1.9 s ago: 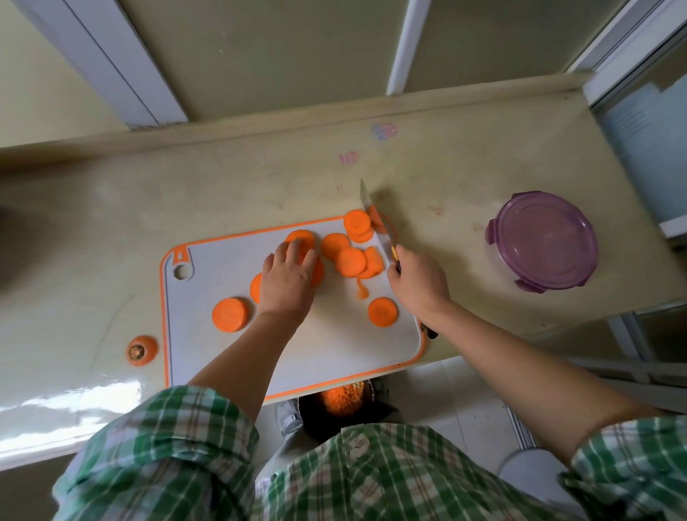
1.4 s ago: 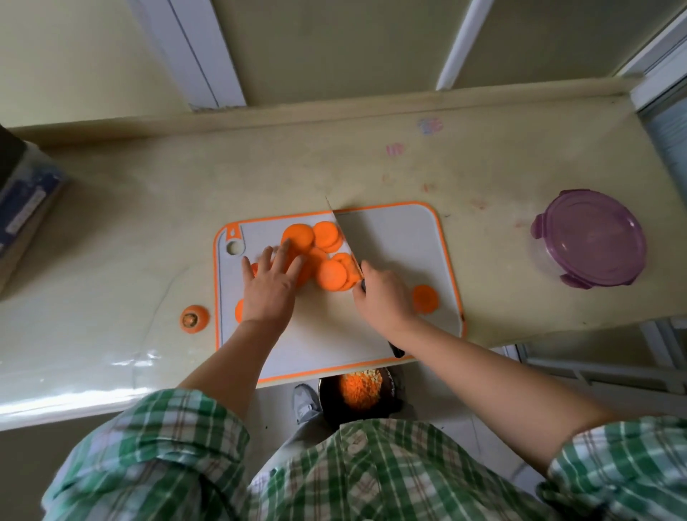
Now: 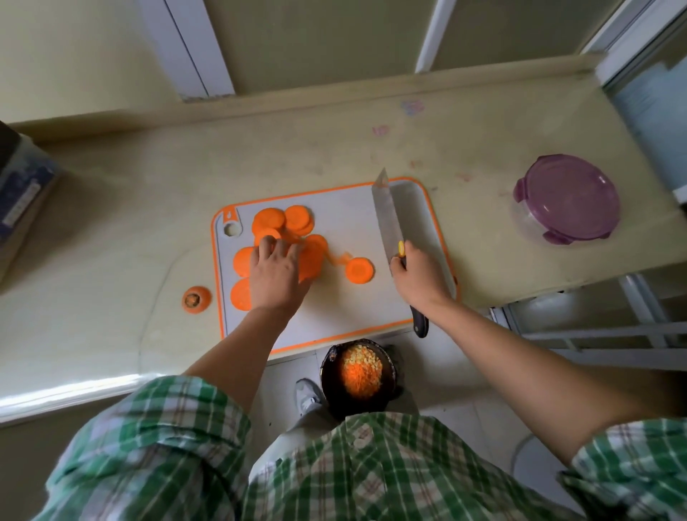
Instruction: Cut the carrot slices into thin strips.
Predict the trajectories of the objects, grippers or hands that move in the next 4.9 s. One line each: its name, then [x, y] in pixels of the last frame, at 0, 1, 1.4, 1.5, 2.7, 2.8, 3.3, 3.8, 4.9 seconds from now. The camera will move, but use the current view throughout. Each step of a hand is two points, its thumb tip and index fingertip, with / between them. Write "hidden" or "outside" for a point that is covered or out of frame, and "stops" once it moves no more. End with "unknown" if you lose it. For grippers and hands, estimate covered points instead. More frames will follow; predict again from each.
cleaver with black handle: [396, 242] [414, 242] [408, 250] [409, 253] [419, 241] [420, 242] [421, 243] [415, 252] [405, 266]
round carrot slice: [360, 271] [363, 271] [360, 269] [365, 267] [381, 264] [381, 264] [381, 264] [383, 264] [373, 267]
left hand: [308, 278]/[297, 248] [353, 267]/[353, 259] [360, 282]/[350, 255] [364, 282]/[354, 254] [352, 247]/[349, 246] [349, 245]/[346, 244] [380, 259]/[374, 249] [395, 278]/[378, 245] [374, 273]/[364, 251]
right hand: [398, 257]/[399, 263] [419, 255]/[422, 260] [415, 264]/[424, 269] [417, 266]/[427, 271] [425, 255]/[430, 262] [426, 256]/[431, 263] [428, 258]/[435, 265] [422, 268]/[440, 272] [416, 278]/[428, 283]

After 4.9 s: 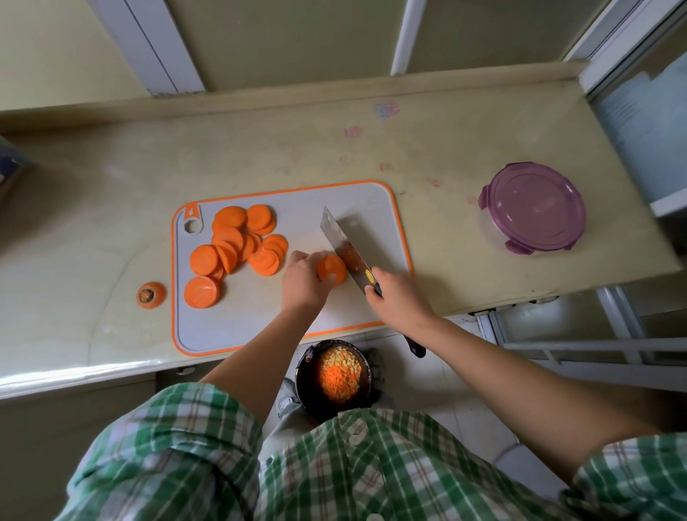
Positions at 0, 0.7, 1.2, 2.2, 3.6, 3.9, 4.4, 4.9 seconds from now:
cleaver with black handle: [360, 270] [364, 263] [367, 266] [356, 264] [351, 265] [346, 267] [352, 257] [349, 266]
left hand: [331, 276]/[324, 253] [335, 273]/[322, 262] [333, 270]/[330, 269] [329, 269]/[318, 266] stops
right hand: [370, 283]/[380, 288] [374, 273]/[384, 280] [376, 278]/[388, 286] [367, 277]/[372, 278] [361, 275]/[364, 280] [357, 279]/[359, 283] [361, 269]/[366, 275] [359, 277]/[362, 281]

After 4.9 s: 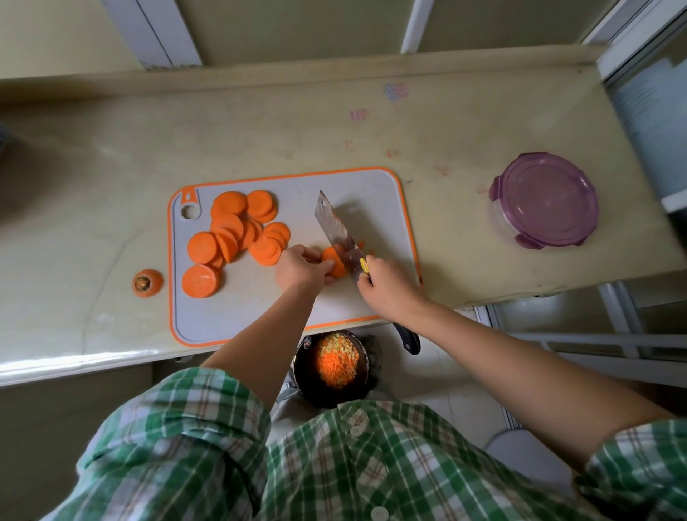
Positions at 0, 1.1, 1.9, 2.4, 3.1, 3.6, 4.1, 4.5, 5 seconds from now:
cleaver with black handle: [354, 258] [352, 251] [343, 259] [346, 259] [341, 256] [341, 259] [334, 258] [341, 248] [338, 257]
right hand: [364, 270]/[368, 274] [360, 262]/[363, 266] [351, 276]/[354, 278] [355, 270]/[358, 275] [347, 274]/[353, 271] [352, 271]/[354, 275] [343, 278]/[346, 271] [348, 263]/[353, 268] [349, 271]/[352, 275]

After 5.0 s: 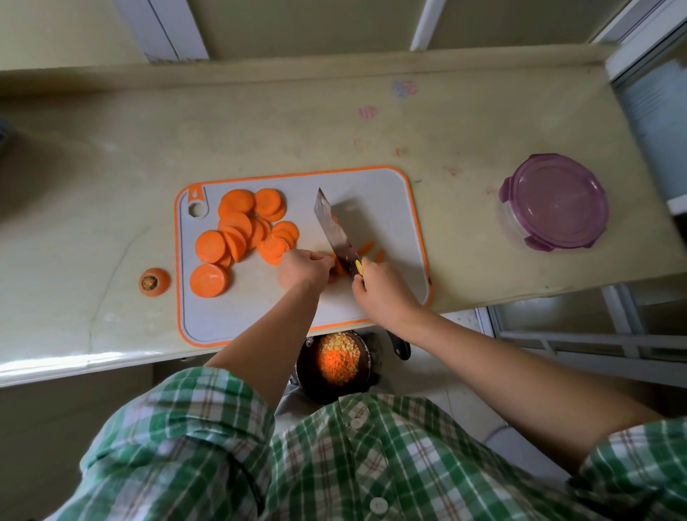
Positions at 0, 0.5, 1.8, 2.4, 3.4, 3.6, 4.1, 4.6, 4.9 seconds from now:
cleaver with black handle: [349, 258] [344, 254] [408, 223] [430, 219] [417, 232] [412, 237] [399, 236] [411, 233] [413, 223]
bunch of carrot strips: hidden hidden [352, 256] [365, 255] [363, 249] [353, 249] [348, 248] [360, 248] [366, 229]
left hand: [335, 257]/[333, 264] [331, 256]/[331, 259] [329, 269]/[332, 252] [362, 244]/[370, 241] [365, 253]/[364, 232] [355, 268]/[346, 230] [335, 264]/[327, 240] [361, 237]/[361, 233] [357, 226]/[354, 218]
right hand: [359, 272]/[362, 276] [351, 270]/[354, 275] [409, 237]/[413, 245] [430, 236]/[434, 245] [420, 245]/[423, 253] [416, 250]/[420, 258] [404, 247]/[412, 255] [415, 245]/[421, 257] [416, 236]/[421, 247]

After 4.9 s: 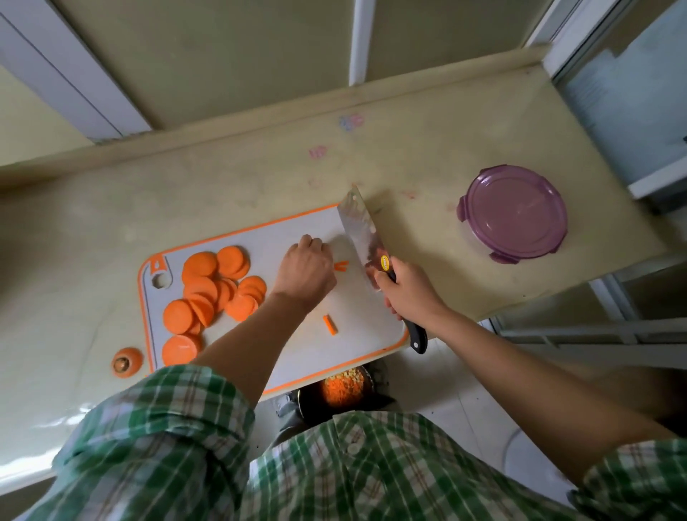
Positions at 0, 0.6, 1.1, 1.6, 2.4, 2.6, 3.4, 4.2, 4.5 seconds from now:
cleaver with black handle: [375, 259] [361, 265] [373, 260] [367, 262] [370, 261] [372, 260] [355, 270] [358, 274] [346, 273]
bunch of carrot strips: [332, 271] [304, 293] [328, 281] [311, 290] [326, 282] [324, 275] [304, 290] stops
left hand: [322, 269]/[317, 261] [305, 312]/[296, 277] [328, 263]/[327, 260] [314, 261]/[298, 250] [330, 278]/[333, 269] [321, 272]/[320, 267] [306, 305]/[298, 272] [295, 284]/[290, 275] [255, 324]/[259, 299]
right hand: [380, 271]/[386, 282] [366, 274]/[374, 283] [377, 271]/[387, 281] [372, 274]/[377, 283] [375, 272]/[382, 282] [377, 272]/[384, 282] [360, 281]/[365, 289] [363, 285]/[369, 296] [351, 284]/[358, 293]

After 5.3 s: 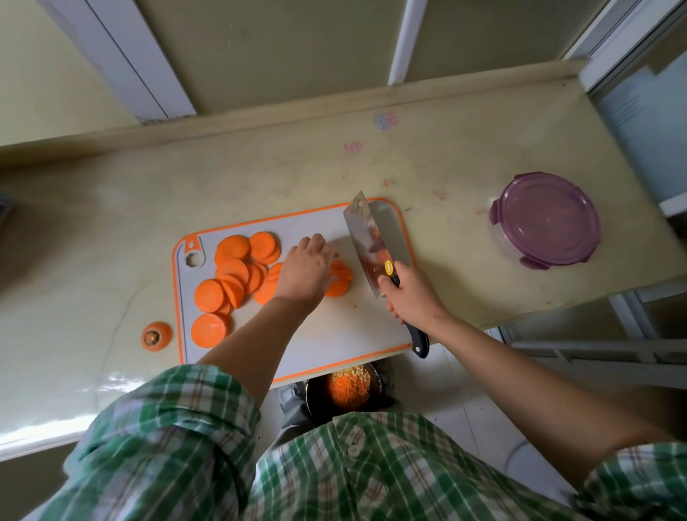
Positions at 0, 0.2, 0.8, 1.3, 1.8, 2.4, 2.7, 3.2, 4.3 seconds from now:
cleaver with black handle: [379, 265] [373, 271] [375, 270] [361, 279] [366, 271] [352, 278] [351, 276] [352, 274] [345, 280]
left hand: [334, 271]/[332, 253] [339, 297]/[325, 257] [334, 297]/[313, 255] [328, 279]/[317, 253] [339, 292]/[326, 257] [338, 305]/[332, 280] [338, 303]/[332, 282] [329, 285]/[324, 272] [335, 284]/[323, 286]
right hand: [384, 276]/[390, 286] [376, 284]/[387, 292] [379, 282]/[384, 289] [368, 291]/[376, 299] [372, 282]/[380, 291] [359, 291]/[362, 296] [356, 292]/[359, 296] [360, 284]/[362, 288] [352, 295]/[355, 295]

